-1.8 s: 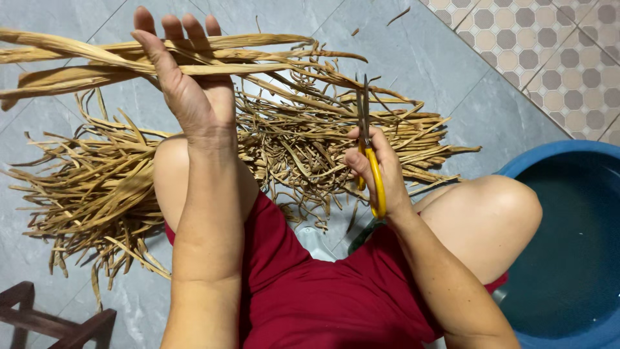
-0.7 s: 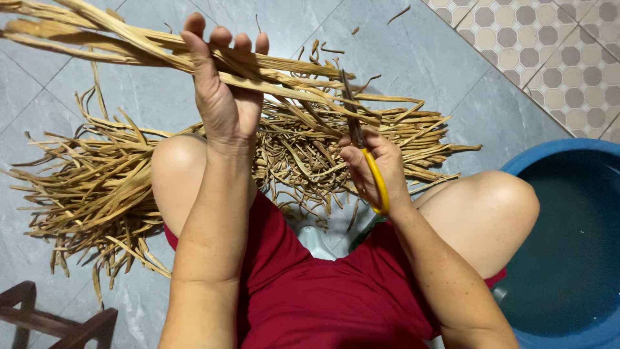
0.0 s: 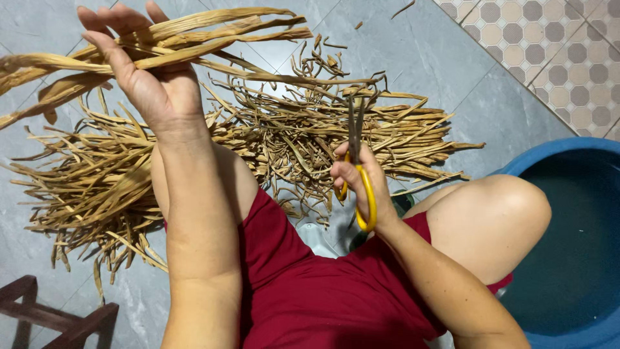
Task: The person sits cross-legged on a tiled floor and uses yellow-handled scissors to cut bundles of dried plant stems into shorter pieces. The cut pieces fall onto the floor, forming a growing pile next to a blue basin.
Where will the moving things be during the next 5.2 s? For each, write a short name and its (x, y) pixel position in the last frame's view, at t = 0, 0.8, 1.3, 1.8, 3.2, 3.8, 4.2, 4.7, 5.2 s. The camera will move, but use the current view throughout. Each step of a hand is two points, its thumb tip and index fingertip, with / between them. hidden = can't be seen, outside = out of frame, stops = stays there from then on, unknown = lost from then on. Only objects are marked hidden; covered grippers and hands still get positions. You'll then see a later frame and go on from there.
yellow-handled scissors: (356, 167) (323, 188) (324, 170) (332, 152) (253, 221) (157, 309) (100, 301) (70, 193) (111, 195)
bundle of dried stems: (145, 50) (117, 60) (170, 83) (149, 88) (185, 160) outside outside outside (5, 182)
left hand: (87, 40)/(86, 20) (55, 46)/(50, 20) (125, 60)/(126, 37) (81, 58)/(82, 43) (198, 153)/(227, 145) outside unknown
right hand: (339, 165)/(337, 154) (304, 187)/(304, 175) (311, 172)/(307, 171) (332, 145)/(318, 141) (229, 227)/(247, 194) (156, 307)/(147, 289) (76, 301)/(89, 272) (48, 198)/(79, 179) (82, 200)/(125, 170)

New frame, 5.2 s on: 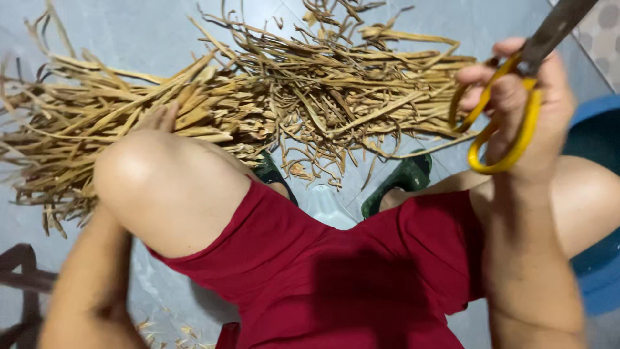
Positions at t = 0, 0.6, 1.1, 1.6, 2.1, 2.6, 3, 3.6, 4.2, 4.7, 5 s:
yellow-handled scissors: (521, 78) outside outside outside outside outside outside outside outside (590, 158) (553, 150)
bundle of dried stems: hidden hidden hidden hidden hidden (484, 50) (493, 40) (535, 50) (618, 84) (559, 157) (542, 149)
left hand: (180, 146)/(155, 114) (417, 46)/(424, 30) (458, 90)/(483, 69) (500, 32)/(501, 30) outside (446, 78)/(437, 67) (504, 43)/(492, 32) (530, 61)/(528, 46) (601, 77)/(615, 57) (553, 162)/(538, 147) (522, 175)/(527, 139)
right hand: (499, 81)/(503, 56) outside outside outside outside outside outside outside outside (567, 173)/(593, 137) (532, 160)/(554, 123)

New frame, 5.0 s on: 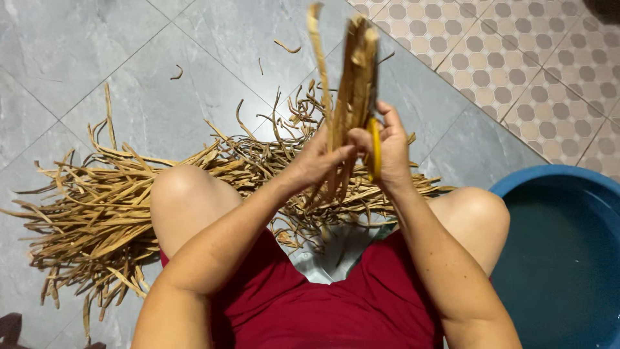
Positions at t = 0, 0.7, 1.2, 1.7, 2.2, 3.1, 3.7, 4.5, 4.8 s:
yellow-handled scissors: (374, 121) (338, 128) (339, 137) (364, 122) (345, 129) (339, 131) (338, 139) (341, 134) (348, 134)
bundle of dried stems: (347, 111) (307, 108) (310, 112) (340, 114) (324, 125) (302, 124) (300, 123) (304, 128) (304, 127)
left hand: (354, 147)/(352, 115) (311, 109)/(320, 103) (314, 115)/(319, 93) (335, 150)/(341, 140) (340, 163)/(343, 163) (317, 120)/(324, 118) (313, 117)/(316, 108) (320, 124)/(323, 119) (320, 123)/(322, 116)
right hand: (354, 130)/(370, 100) (323, 138)/(333, 114) (320, 133)/(325, 116) (345, 122)/(353, 106) (326, 139)/(336, 116) (325, 139)/(331, 124) (320, 149)/(329, 127) (325, 138)/(328, 135) (332, 136)/(336, 126)

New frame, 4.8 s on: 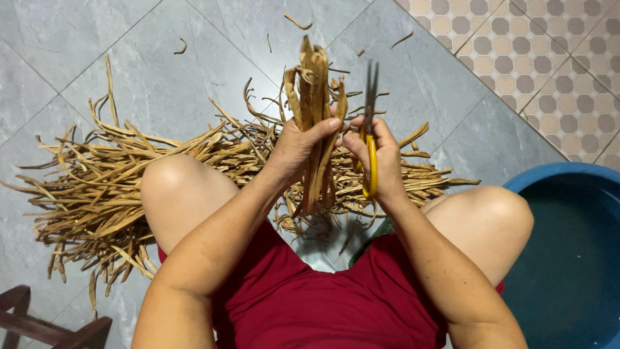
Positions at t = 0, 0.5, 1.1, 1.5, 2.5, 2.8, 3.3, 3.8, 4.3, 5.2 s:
yellow-handled scissors: (368, 134) (403, 119) (410, 117) (400, 123) (364, 136) (374, 127) (387, 126) (410, 117) (374, 134) (365, 141)
bundle of dried stems: (316, 126) (342, 142) (344, 149) (336, 141) (326, 130) (328, 134) (343, 143) (338, 141) (328, 134) (327, 132)
left hand: (335, 120)/(337, 111) (355, 140)/(368, 137) (358, 140)/(369, 138) (351, 132)/(352, 139) (337, 119)/(343, 121) (344, 126)/(348, 130) (359, 148)/(356, 126) (357, 138)/(357, 139) (341, 119)/(341, 115) (342, 116)/(347, 123)
right hand: (348, 135)/(353, 123) (375, 127)/(390, 107) (387, 128)/(396, 107) (376, 128)/(388, 108) (346, 133)/(351, 133) (357, 127)/(358, 128) (358, 134)/(376, 115) (385, 122)/(393, 109) (351, 142)/(366, 117) (346, 141)/(348, 135)

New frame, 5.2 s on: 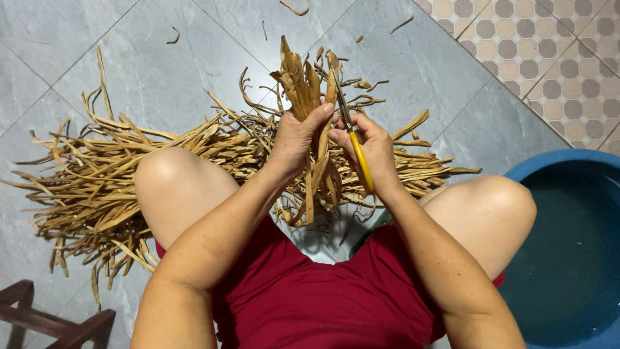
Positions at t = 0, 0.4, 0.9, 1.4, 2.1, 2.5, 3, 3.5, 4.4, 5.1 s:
yellow-handled scissors: (352, 134) (354, 130) (373, 122) (388, 109) (351, 135) (349, 131) (370, 121) (373, 118) (387, 114) (353, 134)
bundle of dried stems: (312, 124) (314, 130) (325, 139) (333, 143) (314, 128) (315, 127) (316, 132) (332, 141) (328, 137) (316, 128)
left hand: (327, 107)/(333, 114) (331, 116)/(335, 121) (346, 135)/(351, 121) (345, 128)/(356, 125) (325, 112)/(329, 113) (329, 112)/(330, 116) (331, 116)/(334, 121) (348, 143)/(341, 121) (346, 129)/(344, 131) (330, 112)/(331, 112)
right hand: (332, 133)/(335, 127) (337, 127)/(339, 128) (347, 130)/(362, 110) (360, 119)/(373, 98) (329, 143)/(342, 120) (328, 135)/(336, 126) (345, 126)/(357, 112) (346, 126)/(363, 107) (359, 119)/(373, 101) (330, 144)/(346, 123)

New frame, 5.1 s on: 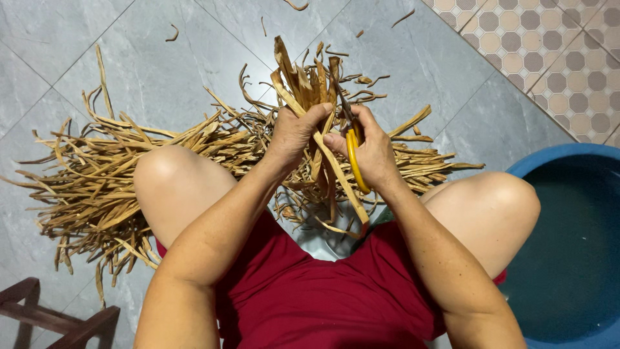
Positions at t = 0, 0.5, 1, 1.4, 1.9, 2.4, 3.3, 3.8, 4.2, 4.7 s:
yellow-handled scissors: (351, 128) (350, 126) (372, 115) (361, 119) (389, 105) (384, 108) (353, 127) (355, 126) (359, 120) (373, 118)
bundle of dried stems: (312, 122) (312, 120) (319, 129) (332, 132) (338, 128) (329, 129) (313, 120) (312, 117) (310, 119) (329, 124)
left hand: (326, 106)/(328, 105) (324, 107)/(327, 107) (336, 113)/(343, 123) (345, 130)/(340, 100) (355, 127)/(353, 112) (347, 122)/(349, 120) (331, 101)/(329, 100) (329, 101)/(326, 99) (330, 103)/(326, 105) (349, 121)/(341, 103)
right hand: (326, 139)/(343, 117) (331, 128)/(339, 124) (345, 120)/(359, 101) (335, 128)/(353, 103) (363, 115)/(373, 92) (358, 114)/(371, 95) (330, 137)/(349, 115) (333, 132)/(345, 123) (340, 124)/(347, 124) (345, 126)/(359, 104)

